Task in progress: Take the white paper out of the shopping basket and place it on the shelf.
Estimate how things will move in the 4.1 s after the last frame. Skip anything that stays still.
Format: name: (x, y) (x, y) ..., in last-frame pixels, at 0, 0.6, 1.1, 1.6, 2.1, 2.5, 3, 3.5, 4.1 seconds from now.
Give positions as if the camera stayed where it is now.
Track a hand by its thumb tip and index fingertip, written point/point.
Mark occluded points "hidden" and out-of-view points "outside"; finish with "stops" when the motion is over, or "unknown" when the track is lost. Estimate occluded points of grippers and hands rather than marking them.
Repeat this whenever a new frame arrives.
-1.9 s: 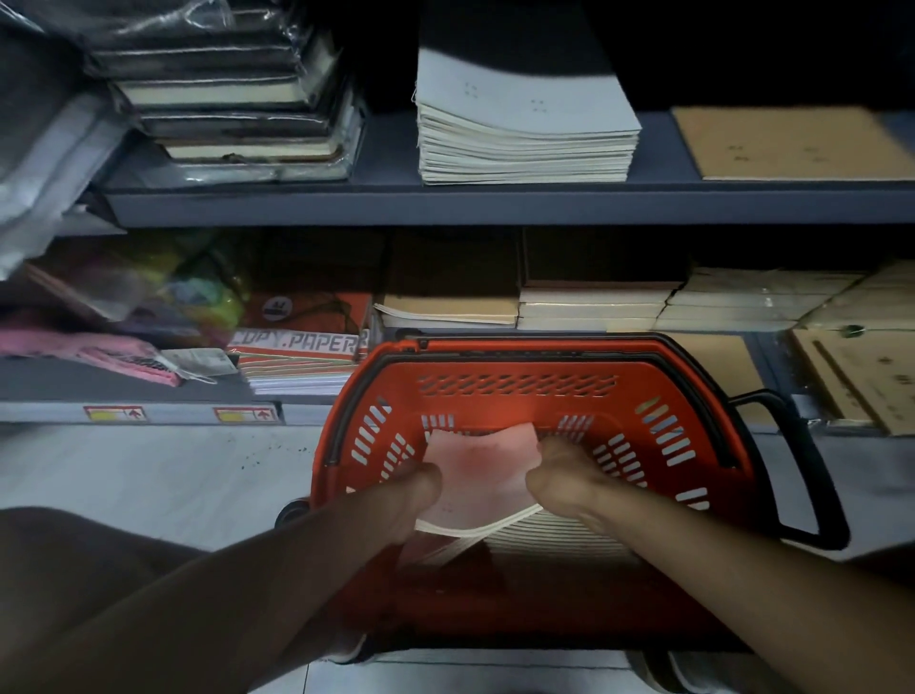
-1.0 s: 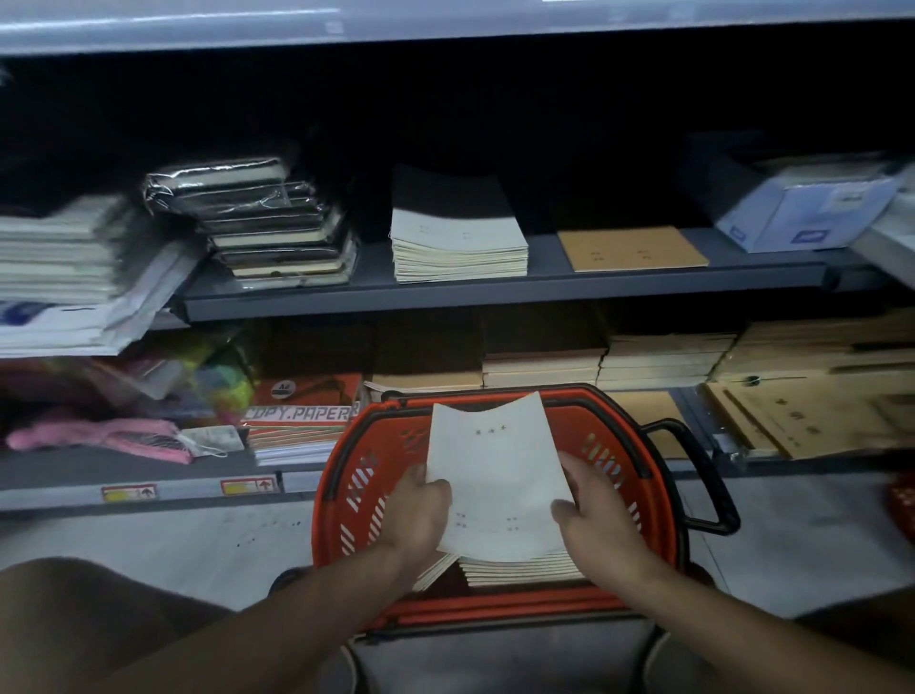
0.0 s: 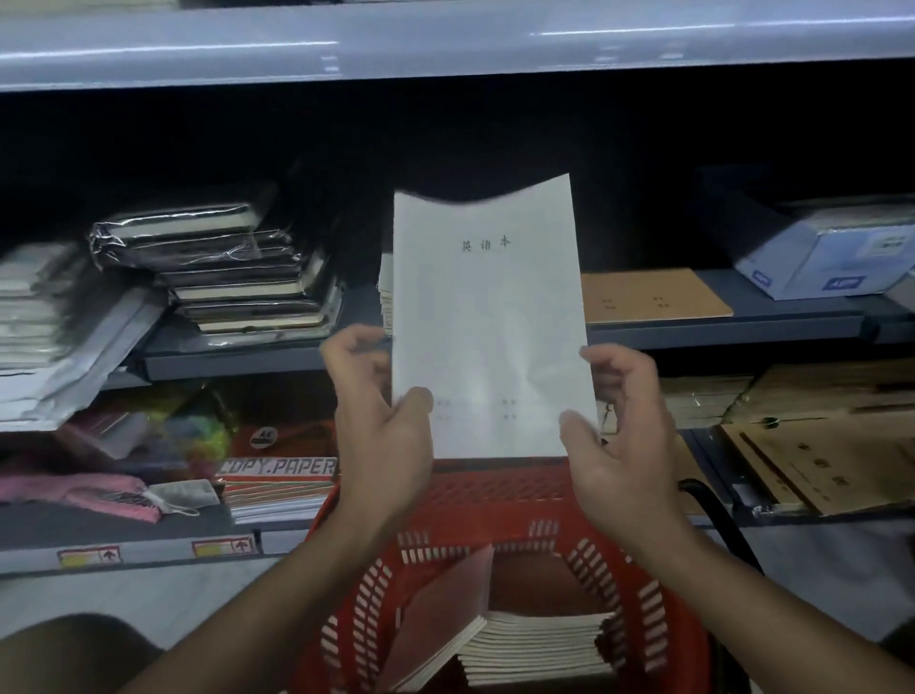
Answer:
white paper notebooks: (489, 323) (449, 229) (454, 246) stops
left hand: (416, 400)/(388, 339) (433, 276)/(392, 217) (444, 297)/(391, 234) (439, 297)/(385, 242) (432, 302)/(379, 232) (416, 321)/(365, 248) (402, 385)/(355, 298) (409, 439)/(373, 350) (417, 519)/(411, 456)
right hand: (569, 416)/(581, 353) (513, 264)/(508, 226) (518, 266)/(511, 244) (484, 285)/(508, 258) (479, 291)/(499, 261) (507, 320)/(543, 267) (525, 399)/(564, 323) (533, 446)/(565, 367) (463, 504)/(476, 448)

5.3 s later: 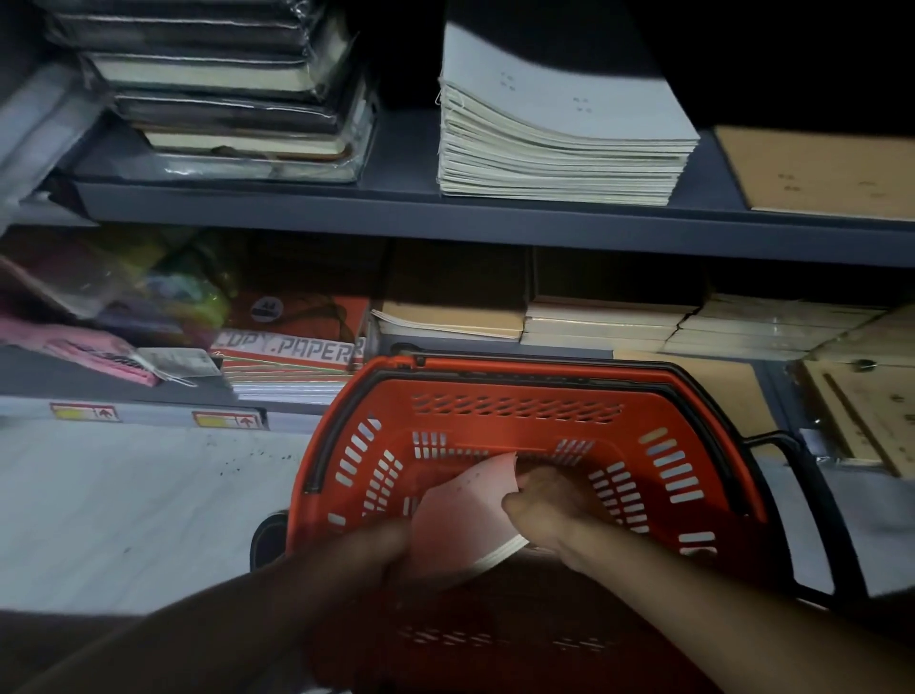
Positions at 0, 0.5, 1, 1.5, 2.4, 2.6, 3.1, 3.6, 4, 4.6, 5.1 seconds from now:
white paper notebooks: (460, 522) (470, 513) (524, 505) (573, 506) (621, 132) (627, 28) (570, 3) (553, 42) stops
left hand: (416, 516)/(409, 520) (413, 505)/(432, 513) (471, 539)/(471, 513) (482, 542)/(487, 527) (483, 170)/(479, 97) (500, 22)/outside (555, 48)/outside (543, 109)/outside (547, 104)/(469, 12) (520, 110)/outside (491, 186)/(424, 20)
right hand: (520, 505)/(524, 512) (541, 528)/(519, 518) (626, 561)/(587, 522) (719, 600)/(712, 513) (807, 261)/(868, 131) (793, 144)/(820, 54) (725, 18)/outside (677, 67)/(658, 67) (613, 121)/(672, 51) (629, 128)/(674, 50) (680, 208)/(751, 112)

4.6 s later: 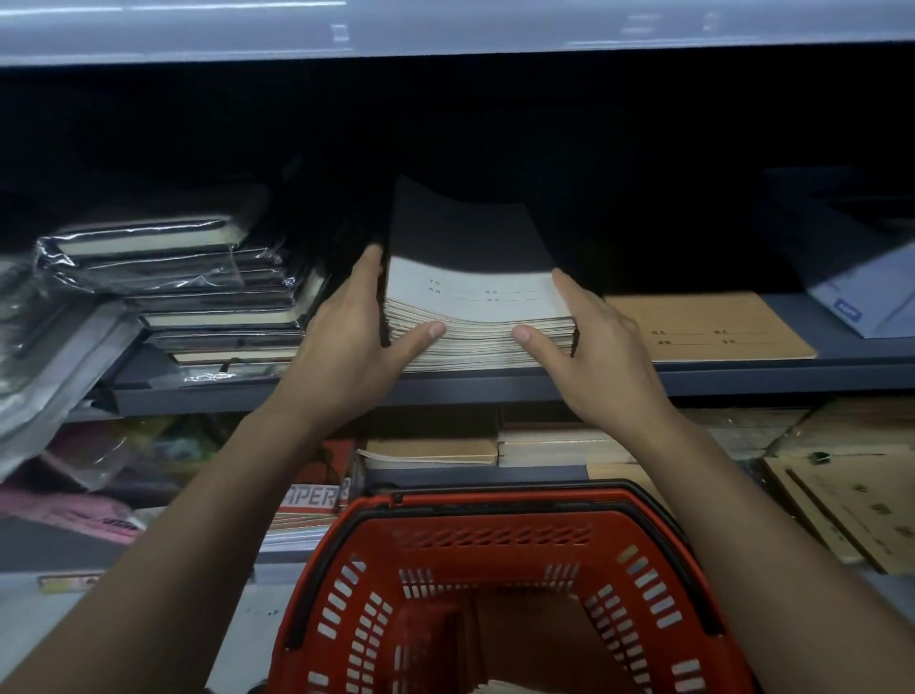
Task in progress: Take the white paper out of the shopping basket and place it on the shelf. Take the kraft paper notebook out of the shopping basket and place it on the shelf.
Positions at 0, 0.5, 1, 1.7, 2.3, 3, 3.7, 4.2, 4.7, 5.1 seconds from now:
kraft paper notebook: (543, 643) (543, 643) (543, 643) (543, 643) (543, 642) (542, 644) (553, 652) (605, 640) (692, 514) (736, 372)
left hand: (440, 323)/(384, 240) (418, 385)/(366, 288) (451, 492)/(420, 397) (499, 578)/(488, 533) (495, 644)/(493, 643) (486, 653)/(494, 643) (498, 661)/(496, 657) (531, 677)/(537, 651) (611, 592)/(611, 532) (686, 495)/(630, 351)
right hand: (521, 325)/(546, 269) (562, 381)/(602, 308) (621, 513)/(648, 427) (595, 584)/(603, 539) (614, 668)/(618, 655) (604, 653)/(587, 652) outside outside (819, 646)/(819, 605) (855, 456)/(852, 407)

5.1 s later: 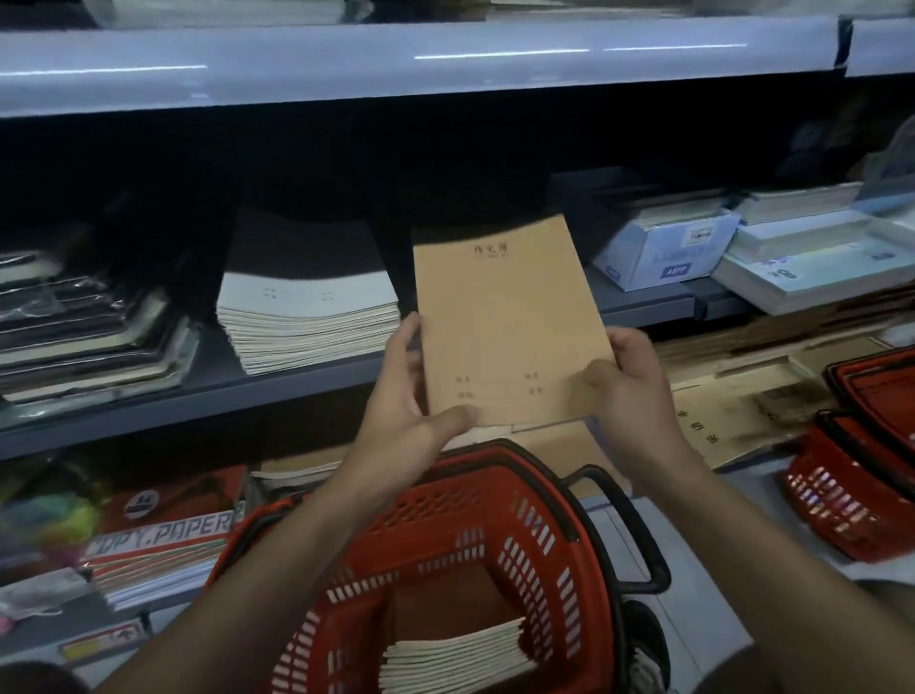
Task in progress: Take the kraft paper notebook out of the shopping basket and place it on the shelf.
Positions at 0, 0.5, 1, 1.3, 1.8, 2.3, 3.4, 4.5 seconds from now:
kraft paper notebook: (508, 323) (506, 247) (493, 270) (495, 274) (493, 272) (503, 279) stops
left hand: (474, 418)/(423, 319) (506, 313)/(465, 252) (502, 315)/(471, 284) (496, 317)/(467, 293) (495, 318)/(455, 283) (481, 348)/(456, 292) (394, 484)/(377, 436) (408, 627)/(388, 622)
right hand: (589, 368)/(585, 335) (580, 275)/(574, 243) (560, 286)/(559, 261) (561, 286)/(549, 294) (560, 287)/(551, 296) (577, 304)/(579, 305) (529, 453)/(532, 426) (514, 600)/(519, 595)

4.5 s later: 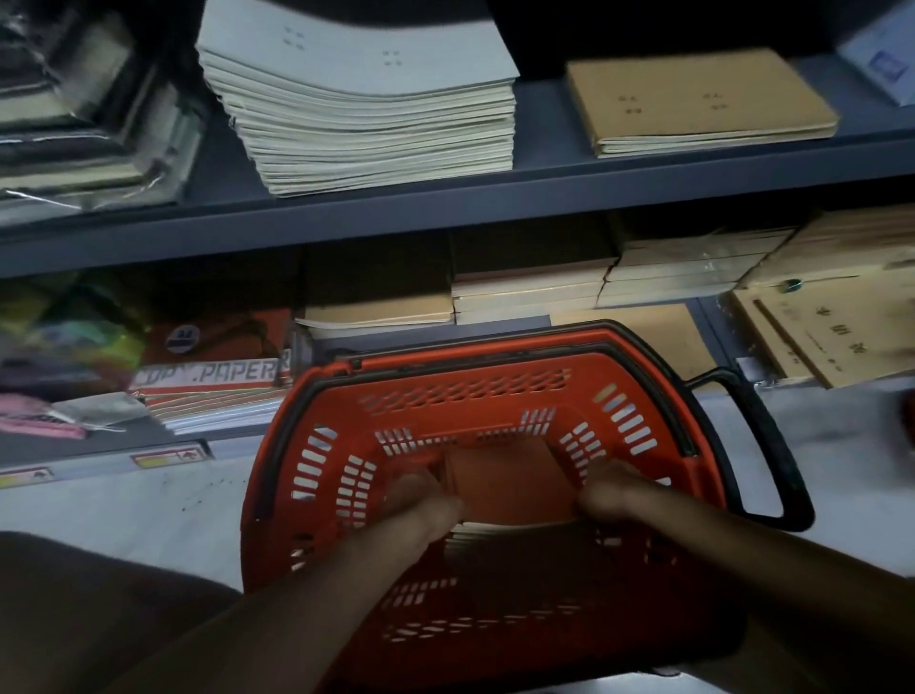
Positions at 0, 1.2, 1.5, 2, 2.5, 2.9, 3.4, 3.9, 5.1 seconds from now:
kraft paper notebook: (512, 482) (532, 479) (550, 479) (598, 456) (708, 324) (740, 157) outside (673, 44) (689, 40)
left hand: (467, 508)/(444, 497) (490, 506)/(505, 514) (502, 511)/(504, 518) (535, 496)/(543, 500) (642, 378)/(639, 378) (669, 193)/(673, 223) (652, 39)/(644, 4) (643, 53)/(605, 28) (675, 125)/(612, 53)
right hand: (582, 496)/(585, 490) (621, 526)/(599, 517) (642, 542)/(624, 523) (727, 557)/(715, 544) (875, 450)/(856, 442) outside (905, 45)/outside (836, 77)/(803, 65) (757, 126)/(799, 81)

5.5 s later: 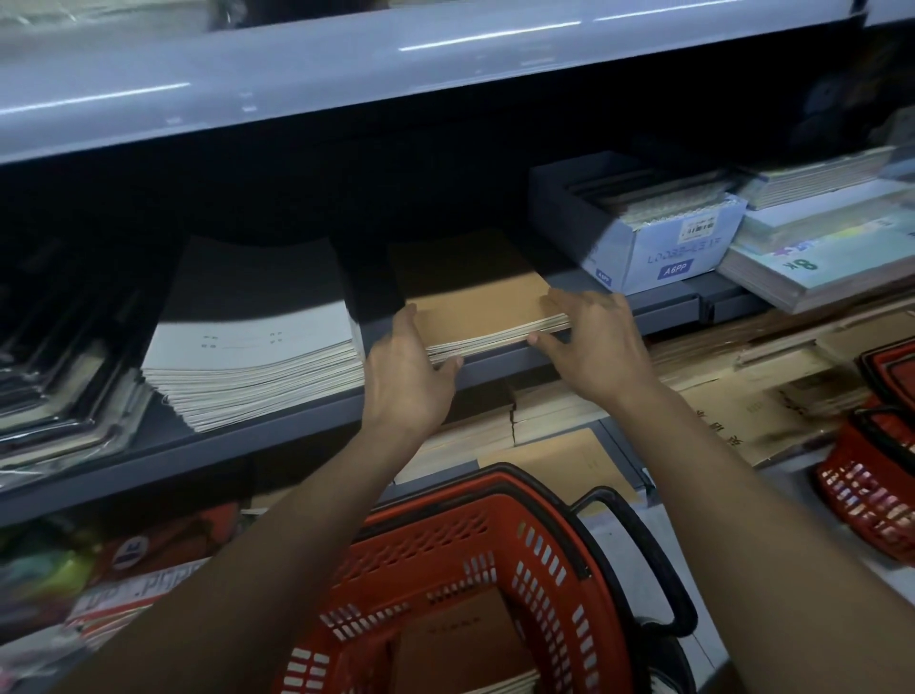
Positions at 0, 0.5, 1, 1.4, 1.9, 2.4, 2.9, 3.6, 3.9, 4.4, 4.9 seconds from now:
kraft paper notebook: (457, 643) (457, 643) (457, 643) (457, 643) (457, 643) (466, 641) (466, 643) (451, 635) (476, 608) (532, 487) (505, 347)
left hand: (461, 354)/(418, 304) (443, 426)/(387, 343) (367, 528)/(312, 449) (368, 581)/(347, 527) (382, 659)/(391, 660) (402, 664)/(410, 668) (398, 672)/(405, 682) (395, 671)/outside (397, 653)/(411, 655) (452, 561)/(462, 551) (450, 436)/(451, 400)
right hand: (530, 332)/(544, 299) (538, 378)/(563, 325) (512, 465)/(527, 403) (499, 526)/(504, 485) (526, 614)/(531, 612) (534, 658)/(536, 634) (506, 624)/(491, 637) (534, 682)/(518, 661) (577, 683)/(553, 650) (677, 591)/(642, 552) (615, 410)/(611, 380)

